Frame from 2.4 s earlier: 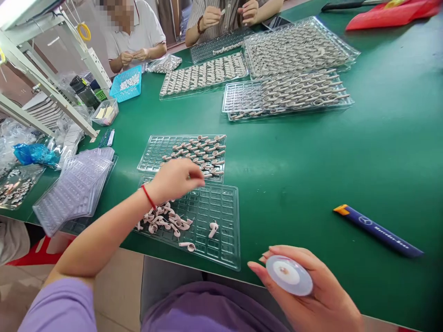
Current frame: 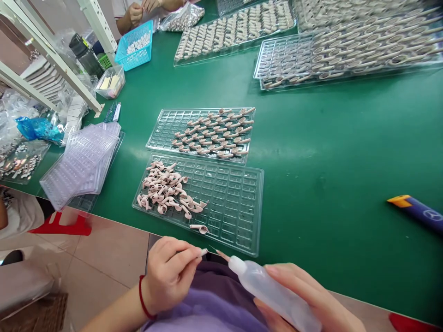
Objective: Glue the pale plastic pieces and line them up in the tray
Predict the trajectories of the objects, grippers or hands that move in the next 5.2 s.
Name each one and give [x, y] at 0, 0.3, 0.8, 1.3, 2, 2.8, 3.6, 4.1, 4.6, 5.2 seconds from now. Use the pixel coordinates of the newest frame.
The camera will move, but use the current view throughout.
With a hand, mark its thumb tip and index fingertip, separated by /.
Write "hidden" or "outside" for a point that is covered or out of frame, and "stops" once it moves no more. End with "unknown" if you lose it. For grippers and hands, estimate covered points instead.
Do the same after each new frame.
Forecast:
translucent glue bottle: [273, 294] [241, 292] [233, 283] [234, 282] [311, 278] [313, 275] [313, 270] [261, 282] [250, 289] [248, 289]
pale plastic earbud shell: [202, 253] [210, 263] [211, 260] [212, 259] [203, 238] [161, 146] [166, 146] stops
pale plastic earbud shell: hidden hidden hidden hidden hidden hidden [208, 212] [192, 248] [190, 245] [191, 244]
left hand: [193, 256]/[204, 253] [215, 268]/[215, 269] [217, 261]/[215, 265] [221, 261]/[217, 264] [201, 239]/[204, 237] [159, 146]/[163, 148] [208, 214]/[217, 212] [192, 254]/[194, 246] [182, 250]/[191, 245] [182, 249]/[191, 244]
right hand: [266, 293]/[261, 268] [243, 281]/[232, 263] [244, 272]/[229, 264] [242, 272]/[229, 265] [274, 258]/[300, 252] [274, 256]/[301, 251] [277, 256]/[297, 245] [248, 281]/[253, 262] [243, 285]/[237, 267] [242, 284]/[234, 265]

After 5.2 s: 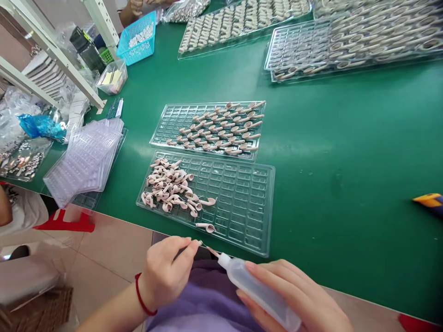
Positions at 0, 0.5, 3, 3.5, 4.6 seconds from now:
translucent glue bottle: [259, 290] [251, 297] hidden [314, 277] [258, 289]
pale plastic earbud shell: [198, 243] [211, 266] [174, 133] stops
pale plastic earbud shell: [208, 202] [208, 202] [208, 202] [215, 211] [196, 242]
left hand: [187, 248]/[198, 243] [217, 271]/[215, 268] [199, 164]/[195, 166] [216, 217]/[220, 213] [189, 242]/[195, 242]

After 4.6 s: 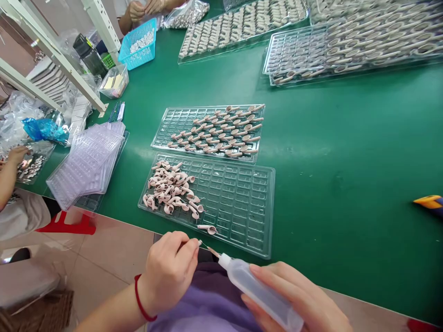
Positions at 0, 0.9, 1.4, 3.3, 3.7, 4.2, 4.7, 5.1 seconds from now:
translucent glue bottle: [261, 291] [258, 295] [235, 285] [328, 269] [338, 269] [337, 271] [308, 271] [273, 284]
pale plastic earbud shell: [198, 243] [210, 263] [215, 258] [202, 103] hidden hidden hidden hidden
pale plastic earbud shell: [208, 229] [208, 229] [208, 229] [208, 229] [211, 226] [206, 232] [207, 241] [203, 241]
left hand: [191, 244]/[197, 244] [212, 266]/[213, 264] [223, 262]/[218, 267] [202, 110]/[210, 99] [215, 228]/[208, 219] [205, 235]/[206, 236] [200, 247]/[210, 241] [194, 247]/[205, 242]
right hand: [255, 289]/[250, 267] [257, 285]/[247, 265] [248, 274]/[230, 267] [293, 252]/[312, 246] [294, 254]/[316, 246] [292, 252]/[313, 246] [275, 264]/[292, 245] [260, 284]/[265, 264]

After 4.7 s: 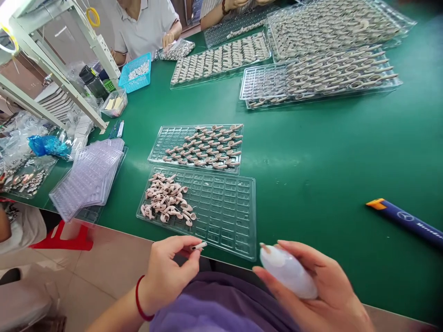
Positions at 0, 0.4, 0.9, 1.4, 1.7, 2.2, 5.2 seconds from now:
translucent glue bottle: [289, 271] [260, 285] [252, 292] [253, 293] [256, 299] [230, 294] hidden
pale plastic earbud shell: [200, 246] [197, 246] [197, 247] [197, 247] [204, 268] [209, 266] hidden
left hand: [195, 253]/[204, 247] [190, 253]/[199, 248] [189, 252]/[199, 248] [189, 252]/[199, 248] [204, 271]/[206, 267] [215, 269]/[216, 276] [184, 197]/[186, 198]
right hand: [262, 266]/[274, 248] [251, 286]/[252, 266] [248, 288]/[239, 266] [249, 289]/[239, 267] [251, 292]/[242, 271] [238, 280]/[222, 275] unknown

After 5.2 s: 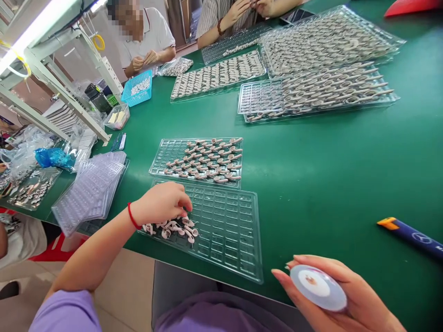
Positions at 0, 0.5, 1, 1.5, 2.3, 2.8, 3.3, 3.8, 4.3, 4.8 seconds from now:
translucent glue bottle: hidden [315, 287] [260, 299] [261, 321] [258, 322] outside [234, 322] [232, 324] [230, 322] [292, 314]
pale plastic earbud shell: [186, 218] [192, 235] [195, 267] [197, 268] [198, 267] [210, 292] [212, 287] [212, 287] [212, 287] [186, 229]
left hand: [186, 211]/[189, 213] [190, 240]/[197, 234] [198, 275]/[197, 264] [190, 271]/[198, 268] [190, 270]/[199, 268] [214, 297]/[214, 295] [218, 288]/[218, 295] [218, 287]/[217, 296] [219, 286]/[216, 292] [189, 230]/[190, 231]

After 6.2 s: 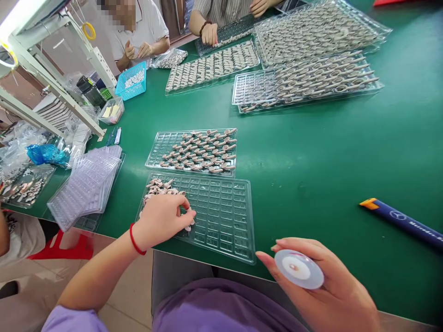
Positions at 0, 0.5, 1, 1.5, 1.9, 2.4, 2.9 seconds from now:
translucent glue bottle: [299, 268] [261, 284] [258, 284] [259, 299] stops
pale plastic earbud shell: [189, 214] [212, 267] [201, 258] [197, 254] stops
left hand: [193, 215]/[188, 219] [205, 258]/[202, 259] [191, 261]/[202, 257] [188, 257]/[199, 256] stops
right hand: [264, 255]/[276, 248] [243, 281]/[247, 259] [247, 290]/[253, 263] [251, 295]/[243, 272] stops

